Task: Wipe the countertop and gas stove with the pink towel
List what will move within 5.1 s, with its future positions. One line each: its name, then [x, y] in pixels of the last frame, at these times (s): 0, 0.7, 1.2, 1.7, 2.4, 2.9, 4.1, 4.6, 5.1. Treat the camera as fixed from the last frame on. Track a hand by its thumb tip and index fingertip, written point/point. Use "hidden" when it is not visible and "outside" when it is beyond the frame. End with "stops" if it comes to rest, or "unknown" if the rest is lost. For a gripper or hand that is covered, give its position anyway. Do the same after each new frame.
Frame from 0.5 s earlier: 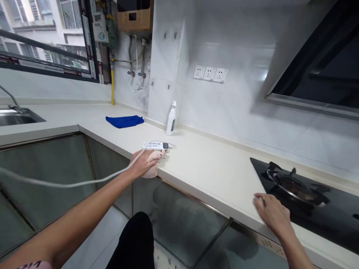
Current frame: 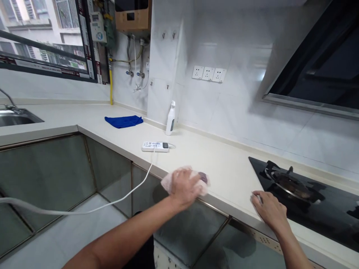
pink towel: [186, 182] [163, 172] [179, 180] [239, 214] [160, 171] [217, 200] hidden [254, 208] [212, 189]
left hand: [201, 186]/[200, 176] [165, 173]/[162, 161] [187, 181]/[179, 172] [256, 237]/[243, 208] [165, 177]/[162, 164] [227, 218]/[227, 198] [195, 168]/[196, 166] [179, 159]/[179, 159] [183, 155]/[180, 160]

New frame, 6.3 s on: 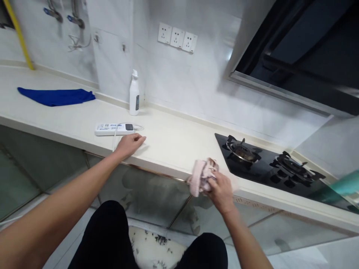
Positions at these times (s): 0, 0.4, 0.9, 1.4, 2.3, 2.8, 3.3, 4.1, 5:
pink towel: [208, 178] [245, 191] [155, 162] [232, 183] [231, 187] [226, 186] [167, 167] [224, 184] [203, 143]
left hand: [145, 138]/[142, 144] [151, 141]/[150, 145] [148, 140]/[147, 146] [166, 167]/[166, 166] [182, 177]/[188, 175] [170, 170]/[167, 169] [158, 143]/[157, 146] [162, 156]/[159, 156] [162, 153]/[160, 153]
right hand: [204, 186]/[205, 180] [248, 194]/[241, 184] [139, 167]/[145, 155] [228, 178]/[229, 176] [228, 182]/[226, 173] [226, 182]/[219, 172] [148, 172]/[149, 159] [223, 188]/[221, 176] [212, 137]/[208, 132]

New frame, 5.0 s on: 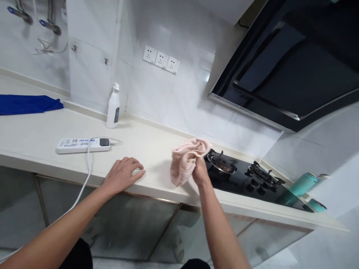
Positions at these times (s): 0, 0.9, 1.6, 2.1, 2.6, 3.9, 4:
pink towel: [187, 159] [162, 178] [237, 190] [193, 186] [190, 161] [189, 160] [186, 157]
left hand: [143, 171]/[142, 171] [143, 172]/[140, 172] [143, 172]/[141, 173] [141, 171]/[141, 167] [135, 174]/[137, 168] [137, 169]/[135, 164] [137, 168]/[135, 161]
right hand: [194, 154]/[192, 148] [161, 179]/[161, 171] [232, 182]/[236, 181] [190, 182]/[188, 176] [188, 157]/[190, 156] [188, 156]/[190, 155] [183, 153]/[187, 152]

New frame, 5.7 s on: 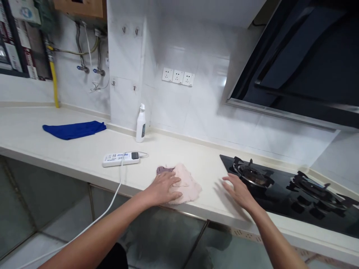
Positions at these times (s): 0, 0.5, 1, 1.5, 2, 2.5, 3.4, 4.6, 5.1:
pink towel: [179, 185] [208, 186] [170, 178] [140, 186] [170, 192] [241, 216] [118, 180] [187, 205] [110, 180]
left hand: [179, 196]/[180, 181] [222, 192]/[213, 184] [173, 183]/[171, 174] [138, 191]/[137, 181] [170, 211]/[174, 185] [252, 235]/[251, 216] [120, 189]/[124, 173] [183, 212]/[192, 208] [109, 188]/[114, 172]
right hand: [224, 183]/[222, 181] [248, 201]/[246, 195] [249, 209]/[243, 199] [248, 205]/[245, 197] [248, 200]/[246, 195] [253, 200]/[249, 195] [249, 198]/[246, 194] [253, 200]/[250, 196] [252, 199]/[248, 195]

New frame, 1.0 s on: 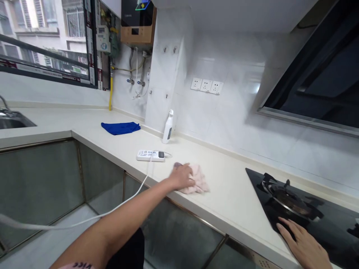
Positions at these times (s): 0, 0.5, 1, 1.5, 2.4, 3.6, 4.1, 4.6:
pink towel: [191, 179] [164, 180] [190, 192] [269, 241] [147, 171] [205, 209] [142, 170] [197, 198]
left hand: [194, 184]/[192, 176] [163, 184]/[162, 175] [189, 210]/[194, 187] [284, 268]/[283, 245] [149, 179]/[153, 166] [201, 215]/[210, 214] [140, 176]/[146, 164] [198, 208]/[206, 198]
right hand: [282, 238]/[274, 223] [281, 232]/[276, 221] [281, 226]/[279, 219] [288, 228]/[283, 222] [282, 224]/[279, 218] [288, 229]/[285, 223] [286, 227]/[282, 221] [286, 223]/[280, 218]

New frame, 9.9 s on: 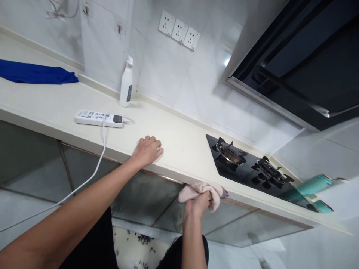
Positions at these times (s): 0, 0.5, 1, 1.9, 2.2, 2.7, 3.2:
pink towel: [203, 194] [197, 187] [191, 180] [171, 173] [104, 149] [147, 163] [206, 183]
left hand: [161, 148]/[159, 148] [160, 148]/[159, 148] [166, 151]/[166, 148] [168, 185]/[176, 172] [98, 159]/[106, 144] [148, 175]/[153, 158] [211, 189]/[215, 182]

